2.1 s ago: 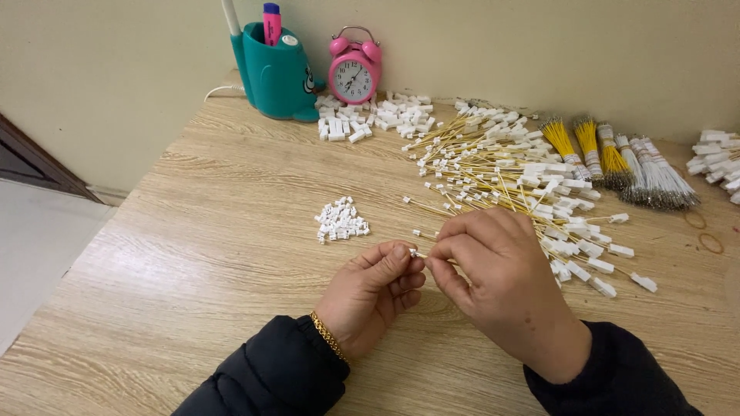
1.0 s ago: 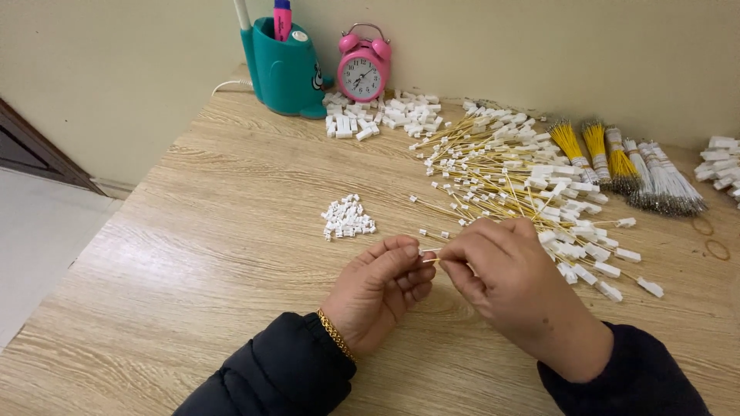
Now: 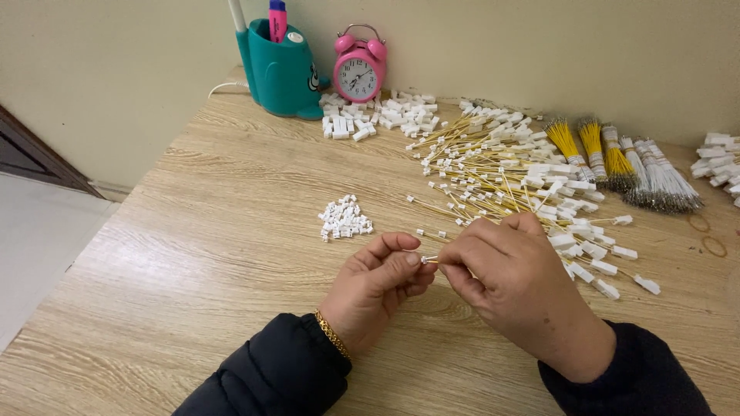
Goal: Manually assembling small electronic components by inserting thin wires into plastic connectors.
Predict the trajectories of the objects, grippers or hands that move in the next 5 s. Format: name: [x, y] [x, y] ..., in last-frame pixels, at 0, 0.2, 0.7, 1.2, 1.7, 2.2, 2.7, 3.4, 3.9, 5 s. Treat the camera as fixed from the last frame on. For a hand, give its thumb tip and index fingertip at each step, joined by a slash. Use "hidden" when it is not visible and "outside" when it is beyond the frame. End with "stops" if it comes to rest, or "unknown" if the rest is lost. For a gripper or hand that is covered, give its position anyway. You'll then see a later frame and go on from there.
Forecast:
clear plastic bowl: hidden hidden hidden hidden outside outside outside [537, 177] [186, 151] [190, 151]
yellow and white wire with white plug: [437, 260] [437, 264] [430, 258] [434, 261] [504, 309] [519, 311] [503, 320] stops
small white connector: [424, 259] [428, 263] [419, 255] [422, 258] [433, 280] [445, 285] [437, 298] [437, 298] hidden hidden
bunch of small white connectors: [345, 217] [345, 217] [345, 217] [345, 217] [345, 217] [345, 217] [345, 217] [345, 217] [345, 217] [323, 138]
left hand: [416, 261]/[412, 246] [419, 263]/[415, 251] [413, 256]/[409, 245] [416, 258]/[416, 246] [372, 222]/[372, 179] [355, 205]/[362, 193] [337, 199]/[340, 186] [218, 170]/[245, 148] [164, 150]/[150, 147] [168, 155]/[148, 145]
right hand: [446, 259]/[445, 268] [438, 262]/[441, 269] [432, 265]/[436, 266] [436, 265]/[440, 273] [464, 281]/[467, 287] [474, 288]/[473, 300] [695, 251]/[726, 231] [561, 267]/[548, 237] [275, 247]/[304, 168] [289, 127]/[303, 141]

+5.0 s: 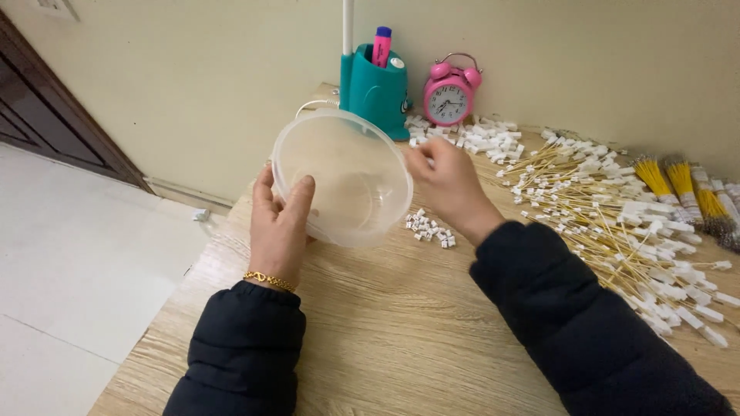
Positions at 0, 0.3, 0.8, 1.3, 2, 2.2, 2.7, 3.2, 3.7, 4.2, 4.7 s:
bunch of small white connectors: [419, 162] [349, 199] [377, 207] [378, 210] stops
left hand: [308, 177]/[277, 164] [321, 180]/[293, 168] [309, 178]/[280, 169] [306, 180]/[278, 171] [311, 182]/[280, 170] [311, 182]/[281, 171] [312, 181]/[282, 169] [313, 183]/[284, 170] stops
right hand: [408, 154]/[416, 167] [336, 162]/[337, 172] [432, 208]/[443, 183] [402, 213]/[411, 209] [417, 160]/[431, 183] [373, 137]/[369, 168] [426, 227]/[408, 211] [428, 237]/[426, 238] [425, 183]/[422, 176] [455, 261]/[436, 230] [444, 250]/[439, 249]

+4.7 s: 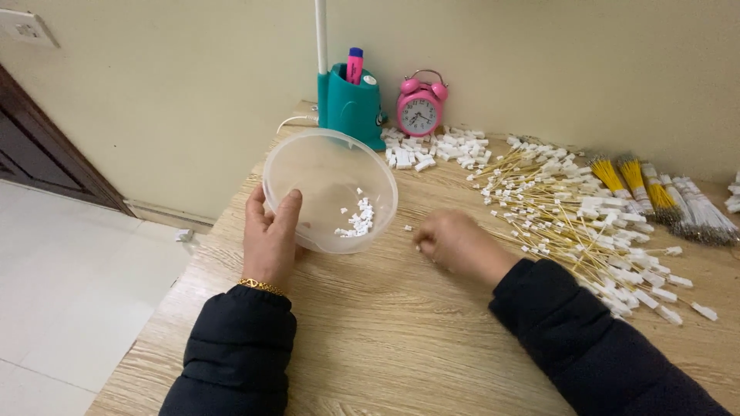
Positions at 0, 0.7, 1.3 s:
right hand: [423, 249]/[418, 248] [422, 243]/[388, 223] [425, 225]/[418, 223]

